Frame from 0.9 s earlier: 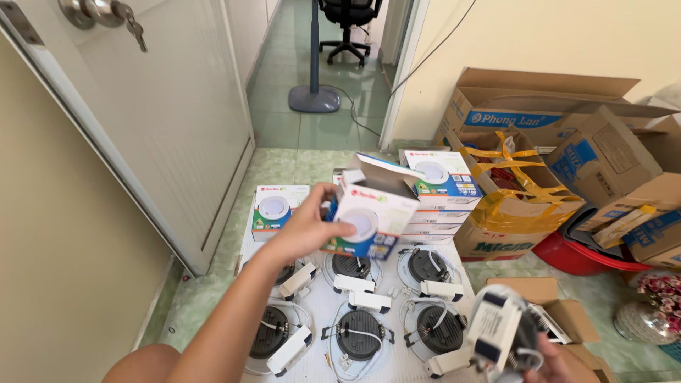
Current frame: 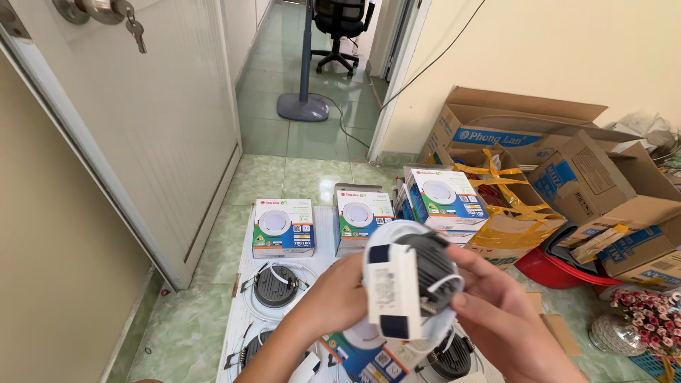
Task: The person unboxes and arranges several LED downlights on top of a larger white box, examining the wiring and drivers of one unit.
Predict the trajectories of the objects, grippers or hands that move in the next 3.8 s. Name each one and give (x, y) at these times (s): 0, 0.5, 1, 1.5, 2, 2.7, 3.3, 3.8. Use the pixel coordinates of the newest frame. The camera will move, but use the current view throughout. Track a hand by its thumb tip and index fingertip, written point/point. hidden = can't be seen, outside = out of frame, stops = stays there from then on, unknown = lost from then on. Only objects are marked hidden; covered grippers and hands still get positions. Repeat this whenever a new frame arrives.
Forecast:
open white and blue downlight box: (367, 351) (388, 314) (393, 301) (388, 300) stops
round LED downlight with white driver: (415, 282) (430, 249) (432, 234) (419, 240) (407, 242) (402, 251) (396, 261) (395, 267)
left hand: (383, 281)/(401, 271) (377, 247)/(380, 246) (373, 253)/(386, 248) (358, 264)/(373, 232) (379, 277)/(372, 240) (368, 285)/(366, 244) (367, 285)/(363, 251) (365, 287)/(362, 250)
right hand: (452, 298)/(439, 252) (459, 269)/(454, 225) (453, 262)/(461, 218) (436, 267)/(450, 227) (428, 266)/(439, 233) (428, 274)/(438, 241) (419, 286)/(429, 255) (432, 277)/(427, 263)

